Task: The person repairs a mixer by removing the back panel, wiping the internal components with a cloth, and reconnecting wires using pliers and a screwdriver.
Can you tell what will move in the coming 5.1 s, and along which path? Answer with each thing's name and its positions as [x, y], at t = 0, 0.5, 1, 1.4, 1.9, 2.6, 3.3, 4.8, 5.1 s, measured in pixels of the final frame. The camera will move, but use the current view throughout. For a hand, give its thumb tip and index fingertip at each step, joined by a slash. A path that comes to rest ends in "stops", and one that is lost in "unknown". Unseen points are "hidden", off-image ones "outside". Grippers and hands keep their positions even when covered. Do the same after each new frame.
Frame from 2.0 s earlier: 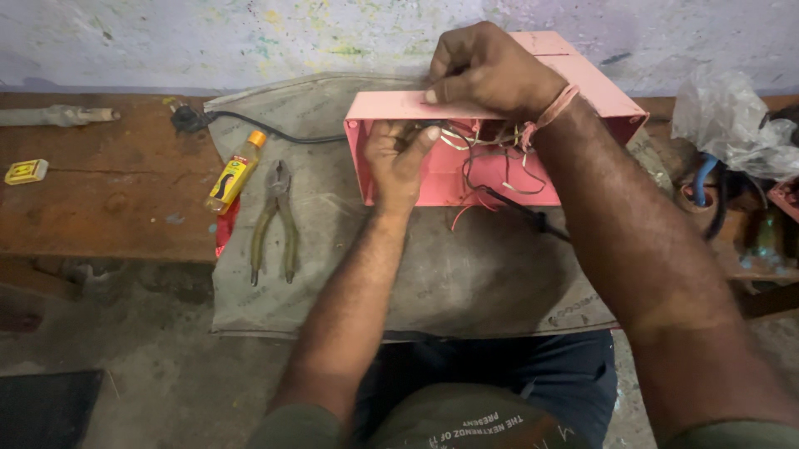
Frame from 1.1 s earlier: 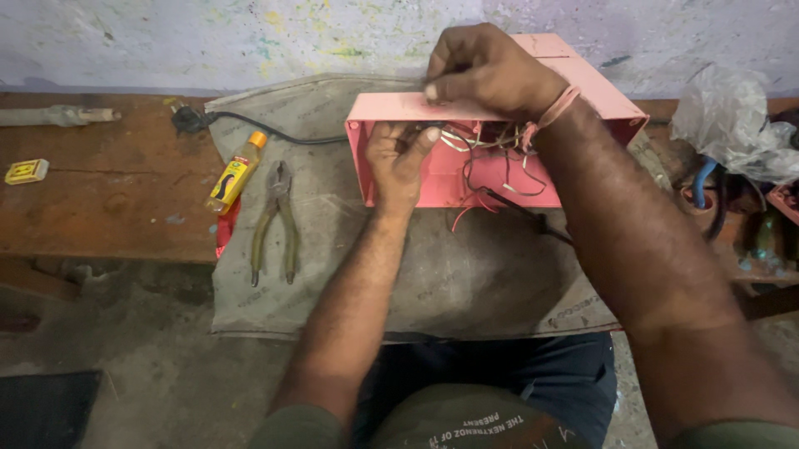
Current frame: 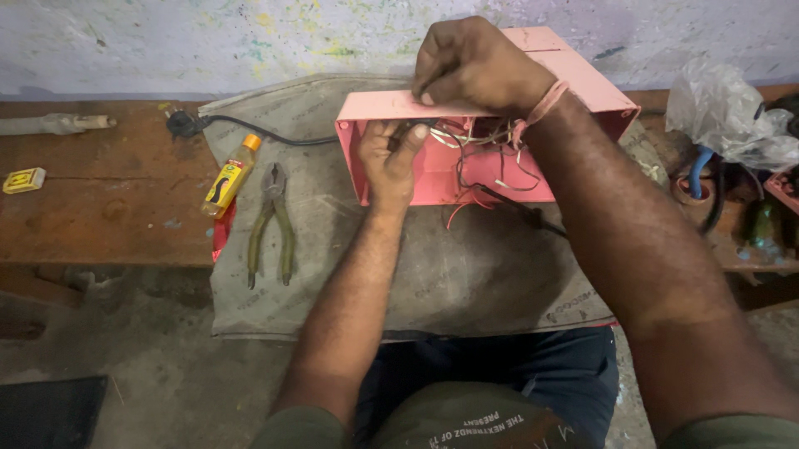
right hand: [426, 96]/[428, 78] [419, 101]/[425, 84] [417, 101]/[432, 83] [410, 78]/[434, 77] [424, 100]/[423, 96] [413, 90]/[430, 84] [419, 101]/[438, 96] [419, 101]/[437, 91] [423, 98]/[429, 86]

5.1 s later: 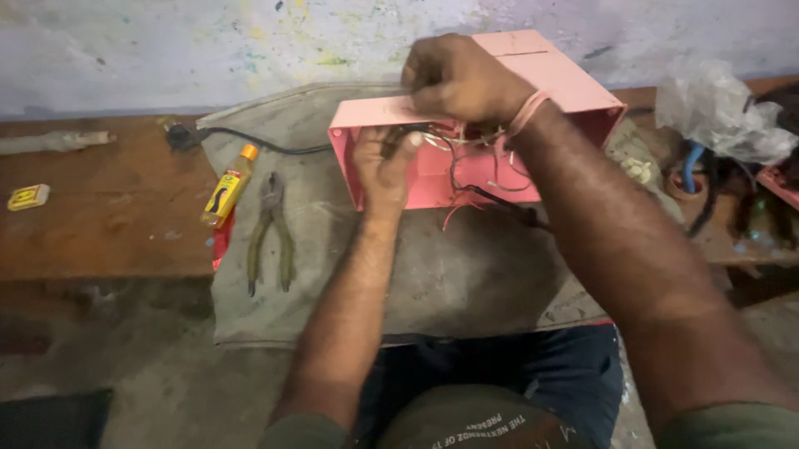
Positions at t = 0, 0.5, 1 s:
right hand: [412, 103]/[418, 91] [416, 108]/[425, 100] [742, 88]/[761, 85]

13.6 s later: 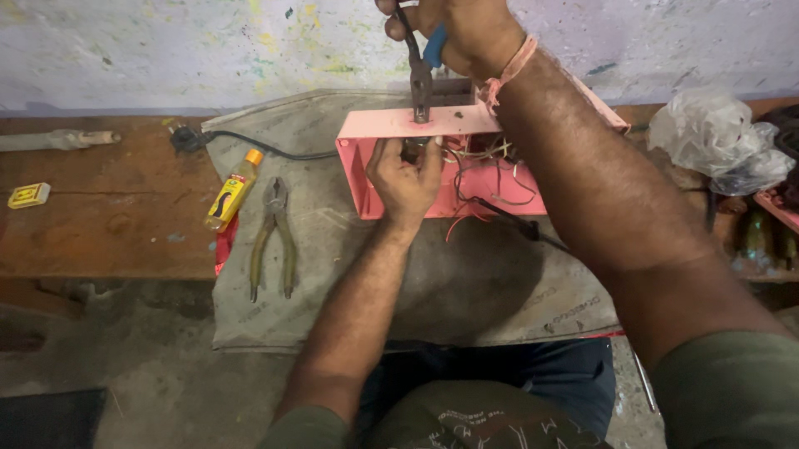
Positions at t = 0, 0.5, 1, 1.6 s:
pink mixer housing: [481, 150] [482, 150] [472, 136] [469, 141]
left hand: [435, 137]/[421, 128] [435, 135]/[420, 126] [418, 127]/[398, 117] [415, 125]/[407, 120]

